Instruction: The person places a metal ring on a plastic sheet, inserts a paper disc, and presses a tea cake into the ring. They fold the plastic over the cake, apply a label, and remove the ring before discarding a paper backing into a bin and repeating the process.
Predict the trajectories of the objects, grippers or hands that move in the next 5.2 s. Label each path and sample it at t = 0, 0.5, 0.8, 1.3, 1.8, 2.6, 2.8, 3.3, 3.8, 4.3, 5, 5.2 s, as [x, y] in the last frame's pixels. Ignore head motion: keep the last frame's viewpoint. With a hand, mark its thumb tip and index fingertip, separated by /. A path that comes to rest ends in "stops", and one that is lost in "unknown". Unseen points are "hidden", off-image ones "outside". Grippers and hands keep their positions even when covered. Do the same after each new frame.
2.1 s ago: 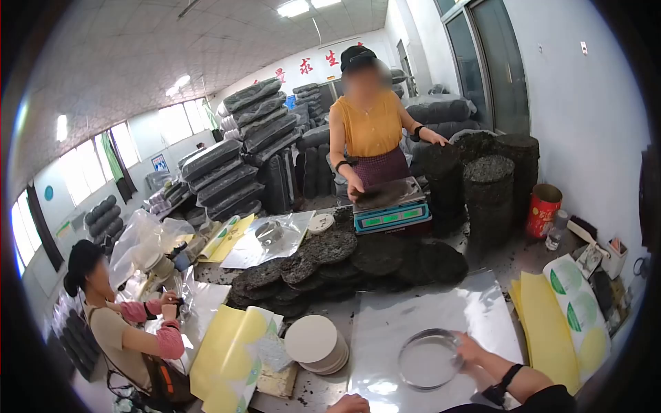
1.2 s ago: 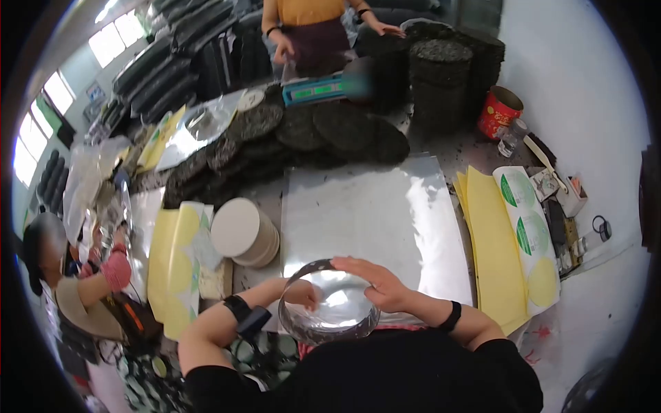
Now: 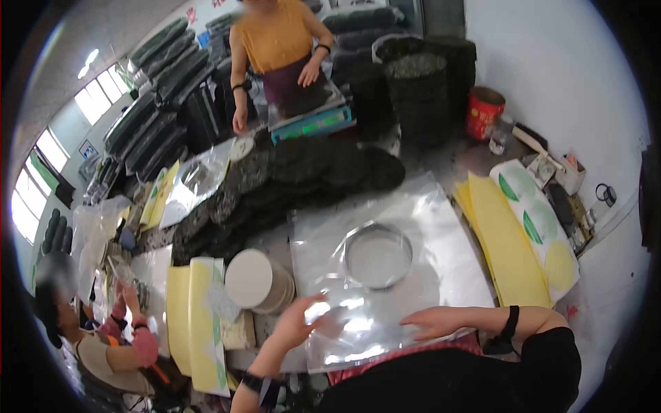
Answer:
white paper disc: [249, 278] [249, 271] [348, 230] [379, 262] hidden hidden hidden hidden hidden hidden hidden hidden
dark round tea cake: [380, 169] [382, 165] [433, 149] [426, 216] [383, 255] [381, 257] [382, 254] [383, 259] [379, 266] stops
left hand: [324, 319]/[322, 296] [260, 291]/[257, 274] [349, 266]/[358, 253] [400, 282]/[398, 257] [362, 254]/[356, 230] [375, 276]/[380, 241] [375, 241]/[380, 228] [369, 242]/[373, 226] [350, 210]/[350, 211] [313, 316]/[310, 307] [390, 283]/[391, 248] [392, 286]/[396, 264]
right hand: [416, 338]/[402, 325] [389, 169]/[394, 173] [450, 157]/[462, 148] [454, 199]/[451, 185] [394, 236]/[401, 210] [391, 289]/[381, 250] [386, 283]/[371, 244] [380, 235]/[376, 213] [380, 279]/[367, 244] [381, 282]/[367, 248] [419, 310]/[410, 282] [398, 271]/[395, 237]

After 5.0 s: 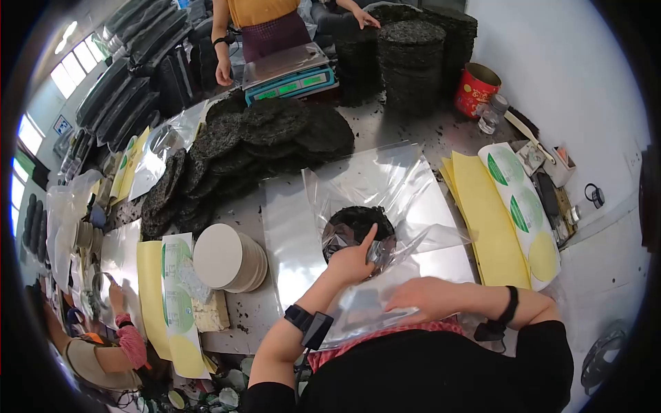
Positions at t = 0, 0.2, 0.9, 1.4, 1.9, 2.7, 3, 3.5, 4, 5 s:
metal ring mold: [356, 245] [356, 245] [356, 245] [356, 245] [356, 245] [356, 245] [356, 245] [356, 245] [272, 245] [373, 220]
clear plastic sheet: [372, 243] [366, 241] [357, 245] [354, 248] [357, 247] [357, 247] [357, 247] [357, 247] [357, 247] hidden
round green label: [527, 212] [527, 212] [527, 212] [527, 212] [527, 212] [413, 240] [352, 247] [359, 244] [365, 253] hidden
left hand: [371, 264]/[373, 225] [373, 266]/[377, 242] [343, 249]/[345, 240] [358, 252]/[354, 225] [362, 258]/[363, 230] [364, 257]/[360, 230] [368, 261]/[362, 231] [341, 238]/[339, 219] [231, 230]/[231, 225] [314, 327]/[317, 322]
right hand: [405, 298]/[397, 268] [383, 254]/[380, 215] [351, 248]/[350, 236] [363, 252]/[364, 246] [464, 212]/[474, 193] [424, 252]/[426, 217] [351, 262]/[349, 225] [334, 269]/[330, 237] [388, 216]/[382, 200] [403, 215]/[393, 188]

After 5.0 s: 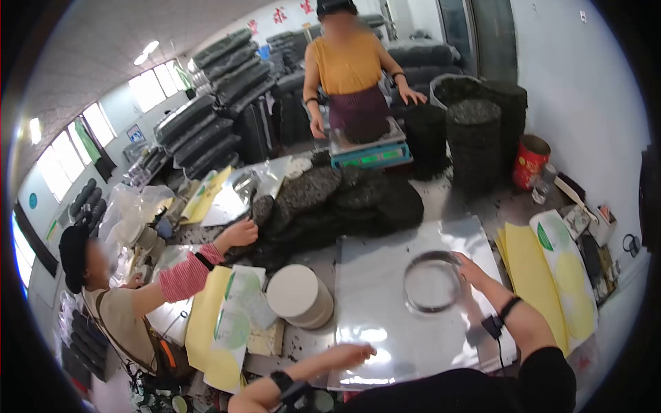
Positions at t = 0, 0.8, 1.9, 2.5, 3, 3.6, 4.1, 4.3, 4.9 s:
metal ring mold: [433, 282] [409, 314] [417, 294] stops
white paper disc: [292, 290] [292, 290] [292, 290] [296, 289] [419, 291] hidden hidden hidden hidden
dark round tea cake: [398, 204] [398, 204] [392, 254] [468, 254] [481, 262] [420, 293] [420, 294] [421, 294] [424, 290]
left hand: [364, 366]/[368, 362] [366, 314]/[363, 319] [366, 278]/[381, 256] [306, 304]/[304, 284] [435, 307]/[441, 280] [399, 289]/[391, 267] [416, 319]/[422, 275] [410, 317]/[421, 277] [410, 271]/[414, 258]
right hand: [459, 278]/[453, 254] [428, 319]/[429, 298] [428, 243]/[417, 241] [498, 259]/[493, 253] [508, 265]/[505, 254] [442, 278]/[444, 258] [424, 320]/[421, 286] [423, 323]/[420, 286] [425, 273]/[423, 257]

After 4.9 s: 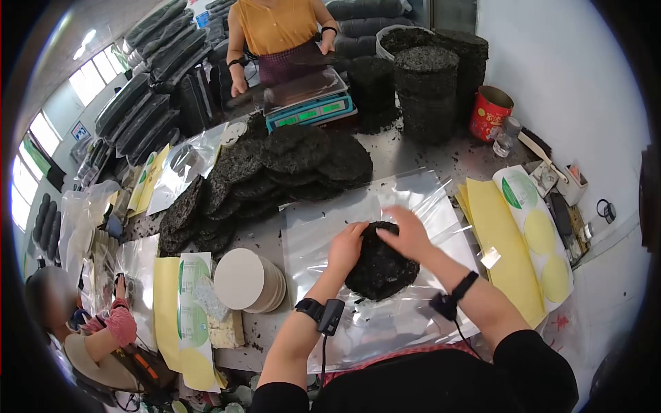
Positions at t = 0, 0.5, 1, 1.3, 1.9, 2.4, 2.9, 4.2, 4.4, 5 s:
clear plastic sheet: [379, 268] [379, 268] [379, 268] [379, 268] [379, 268] [386, 252] [358, 249] [372, 273] stops
left hand: [363, 239]/[366, 224] [368, 243]/[365, 220] [314, 252]/[311, 237] [301, 247]/[289, 229] [382, 299]/[381, 291] [385, 284]/[394, 257] [385, 288]/[385, 287] [371, 277]/[368, 250] [378, 281]/[374, 252] [386, 281]/[378, 252]
right hand: [380, 243]/[375, 224] [377, 238]/[372, 219] [375, 288]/[352, 258] [375, 290]/[351, 261] [369, 277]/[355, 256] [440, 275]/[434, 258] [373, 280]/[365, 269] [373, 273]/[369, 264] [383, 279]/[379, 268] [510, 197]/[515, 192]

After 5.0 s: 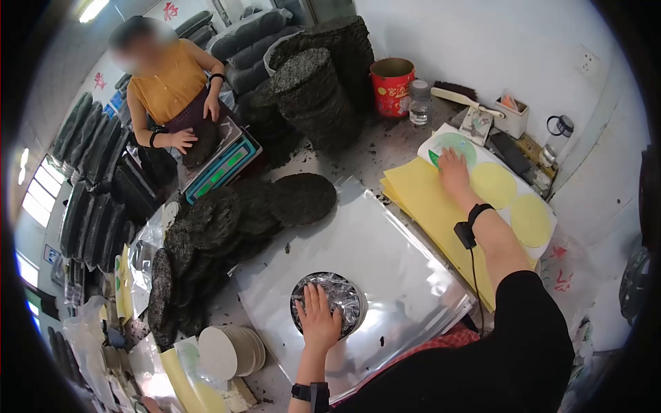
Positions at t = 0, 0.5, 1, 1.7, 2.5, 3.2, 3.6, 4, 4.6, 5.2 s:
metal ring mold: [326, 306] [326, 306] [326, 306] [322, 308] [278, 339] [351, 296] [341, 283] [305, 374] [316, 296] [316, 296]
round green label: [452, 152] [493, 110] [313, 313] [319, 309] hidden hidden hidden hidden hidden hidden
clear plastic sheet: [349, 289] [349, 289] [349, 289] [349, 289] [349, 289] [349, 289] [349, 289] [337, 299] [344, 303] [334, 299]
left hand: [338, 311]/[318, 288] [334, 309]/[312, 288] [332, 312]/[315, 291] [288, 300]/[278, 288] [234, 345]/[234, 341] [322, 392]/[320, 388] [324, 395]/[321, 389] [302, 365]/[305, 361] [326, 373]/[321, 371] [230, 360]/[216, 345]
right hand: [443, 165]/[446, 157] [485, 143]/[474, 136] [311, 327]/[302, 294] [313, 333]/[297, 310] [358, 332]/[351, 337] [371, 275]/[351, 253] [365, 274]/[349, 248] [340, 355]/[306, 333] [376, 373]/[362, 358] [303, 221]/[294, 202]

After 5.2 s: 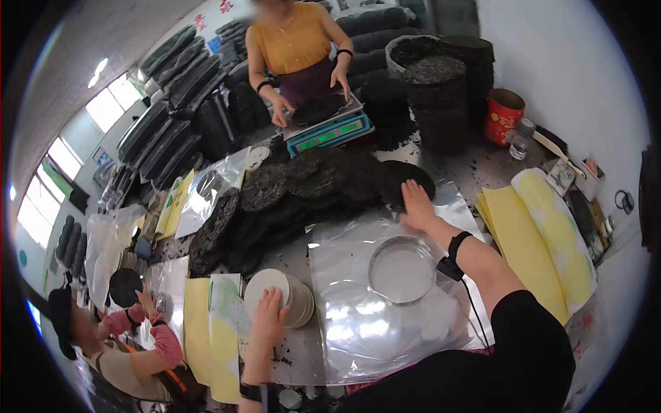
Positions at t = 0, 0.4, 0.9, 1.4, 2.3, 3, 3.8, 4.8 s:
clear plastic sheet: [398, 284] [398, 284] [398, 284] [398, 284] [398, 284] [398, 284] [398, 284] [413, 268]
white paper disc: [266, 293] [400, 265] [402, 276] hidden hidden hidden hidden hidden
dark round tea cake: [405, 186] [467, 176] [465, 213] [400, 276] [407, 273] [407, 275] [402, 277] [402, 277]
left hand: [283, 308]/[275, 288] [409, 291]/[420, 271] [422, 293]/[422, 265] [382, 279]/[370, 254] [410, 299]/[413, 257] [389, 249]/[397, 238] [325, 258]/[305, 246] [423, 307]/[422, 298]
right hand: [404, 203]/[404, 183] [489, 199]/[485, 187] [490, 245]/[486, 223] [425, 287]/[420, 276] [409, 303]/[396, 267] [405, 256]/[405, 234] [398, 293]/[391, 264] [413, 273]/[411, 249]

